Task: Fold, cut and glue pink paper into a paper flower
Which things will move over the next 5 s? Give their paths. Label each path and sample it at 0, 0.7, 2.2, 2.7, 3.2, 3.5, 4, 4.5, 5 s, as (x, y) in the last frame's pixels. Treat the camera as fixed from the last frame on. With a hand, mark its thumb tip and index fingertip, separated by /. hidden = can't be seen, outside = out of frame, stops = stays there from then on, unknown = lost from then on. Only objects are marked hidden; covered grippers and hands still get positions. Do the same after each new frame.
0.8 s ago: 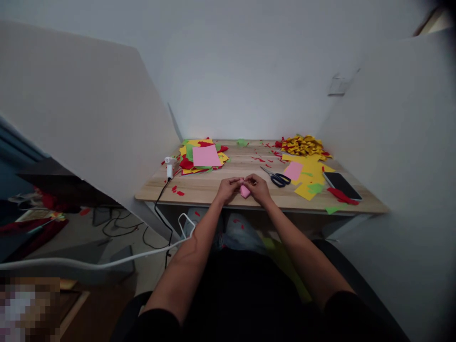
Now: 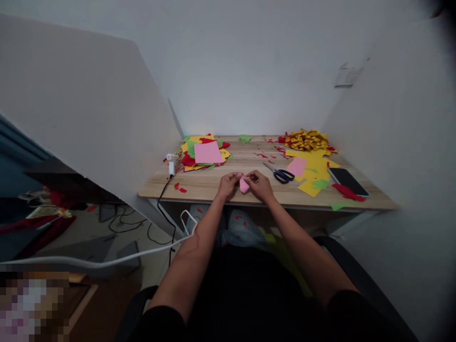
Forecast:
folded pink paper: (244, 185) (245, 186) (244, 185) (244, 186) (244, 186) (244, 186) (245, 185) (249, 194) (248, 200)
left hand: (240, 173)/(242, 174) (242, 174)/(244, 175) (243, 174)/(245, 176) (243, 174)/(245, 176) (244, 175)/(245, 176) (244, 176)/(245, 176) (245, 175)/(247, 176) (248, 176)/(249, 177) (247, 179)/(250, 184)
right hand: (244, 179)/(247, 179) (244, 178)/(248, 183) (243, 179)/(247, 184) (244, 178)/(247, 183) (244, 179)/(247, 183) (244, 179)/(247, 183) (243, 179)/(248, 183) (248, 179)/(256, 191) (247, 185)/(256, 197)

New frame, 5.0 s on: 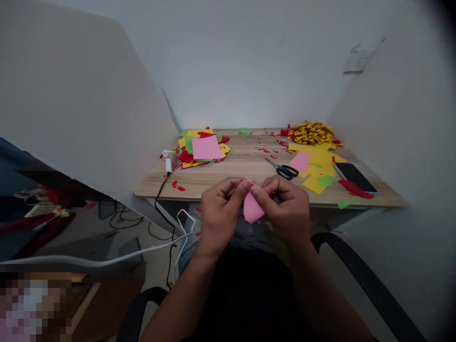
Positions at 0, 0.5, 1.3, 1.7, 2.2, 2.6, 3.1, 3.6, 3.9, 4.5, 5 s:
folded pink paper: (252, 205) (252, 208) (254, 208) (254, 209) (256, 211) (259, 204) (263, 205) (258, 213) (258, 214) (260, 212) (259, 210)
left hand: (252, 181)/(255, 186) (252, 182)/(255, 191) (253, 184)/(257, 191) (254, 183)/(260, 188) (255, 185)/(250, 183) (250, 183)/(249, 178) (256, 187)/(256, 179) (257, 189)/(252, 188) stops
right hand: (252, 188)/(262, 201) (253, 191)/(264, 203) (254, 193)/(264, 205) (254, 193)/(263, 205) (254, 196)/(261, 203) (260, 190)/(262, 194) (262, 189)/(267, 197) (261, 198)/(264, 200) stops

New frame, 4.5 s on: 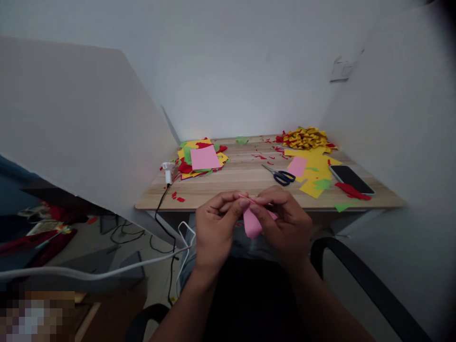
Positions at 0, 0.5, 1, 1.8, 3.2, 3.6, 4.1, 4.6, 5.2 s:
folded pink paper: (252, 220) (252, 219) (250, 221) (250, 217) (250, 221) (249, 222) (251, 224) (250, 223) (239, 216)
left hand: (249, 198)/(246, 197) (250, 200)/(247, 197) (247, 198)/(246, 198) (242, 197)/(241, 198) (244, 200)/(245, 204) (245, 200)/(245, 204) (245, 203)/(245, 204) (241, 199)/(244, 203) (237, 196)/(234, 200)
right hand: (254, 206)/(255, 207) (253, 207)/(256, 207) (251, 207)/(255, 210) (247, 206)/(250, 201) (245, 210)/(250, 218) stops

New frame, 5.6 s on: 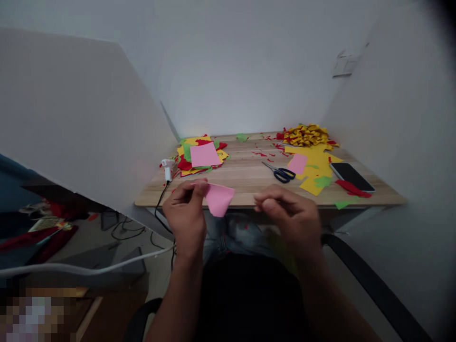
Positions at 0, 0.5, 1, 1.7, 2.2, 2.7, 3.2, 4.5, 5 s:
folded pink paper: (219, 199) (233, 209) (230, 204) (233, 216) (234, 208) (233, 211) (235, 199) (224, 197) (195, 187)
left hand: (205, 180)/(203, 183) (221, 187)/(219, 191) (215, 183)/(214, 188) (226, 188)/(223, 193) (224, 185)/(222, 191) (217, 182)/(226, 194) (229, 186)/(229, 203) (209, 181)/(209, 201) (192, 173)/(196, 189)
right hand: (257, 203)/(255, 200) (232, 207)/(245, 230) (229, 215)/(235, 234) (236, 210)/(245, 236) (241, 201)/(250, 221) (244, 204)/(256, 228) (242, 199)/(247, 223) (225, 210)/(227, 228) (230, 213)/(233, 245)

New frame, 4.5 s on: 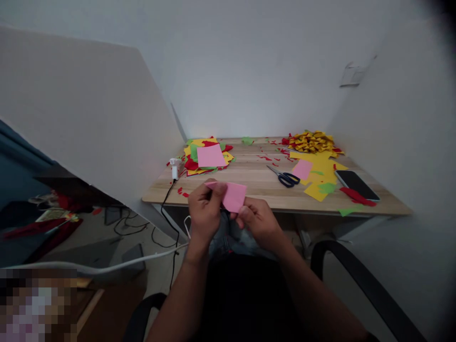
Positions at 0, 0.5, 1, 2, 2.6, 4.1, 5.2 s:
folded pink paper: (233, 196) (207, 184) (204, 186) (240, 198) (245, 202) (251, 195) (252, 203)
left hand: (221, 180)/(218, 198) (205, 172)/(206, 187) (206, 173)/(207, 188) (233, 182)/(230, 199) (228, 181)/(232, 186) (245, 180)/(246, 183) (253, 192)/(247, 198)
right hand: (234, 207)/(235, 225) (239, 211)/(240, 242) (253, 200)/(253, 228) (242, 203)/(244, 224) (248, 206)/(250, 230) (247, 199)/(247, 186) (253, 192)/(257, 203)

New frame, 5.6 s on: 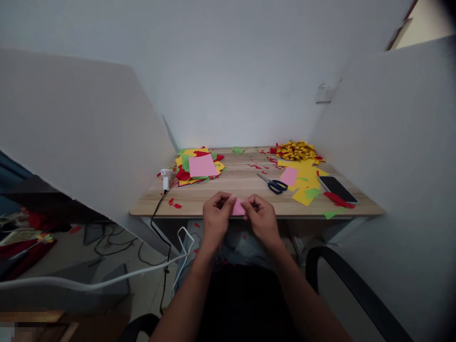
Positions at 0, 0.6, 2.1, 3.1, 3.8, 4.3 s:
folded pink paper: (238, 208) (250, 213) (243, 197) (235, 192) (233, 196) (234, 197)
left hand: (237, 196)/(234, 202) (252, 202)/(249, 205) (237, 194)/(230, 188) (228, 192)/(227, 185) (229, 196)/(230, 194) (229, 197)/(232, 193)
right hand: (243, 201)/(247, 211) (253, 199)/(255, 207) (252, 196)/(256, 192) (239, 194)/(245, 194) (241, 202)/(231, 197) (243, 203)/(231, 195)

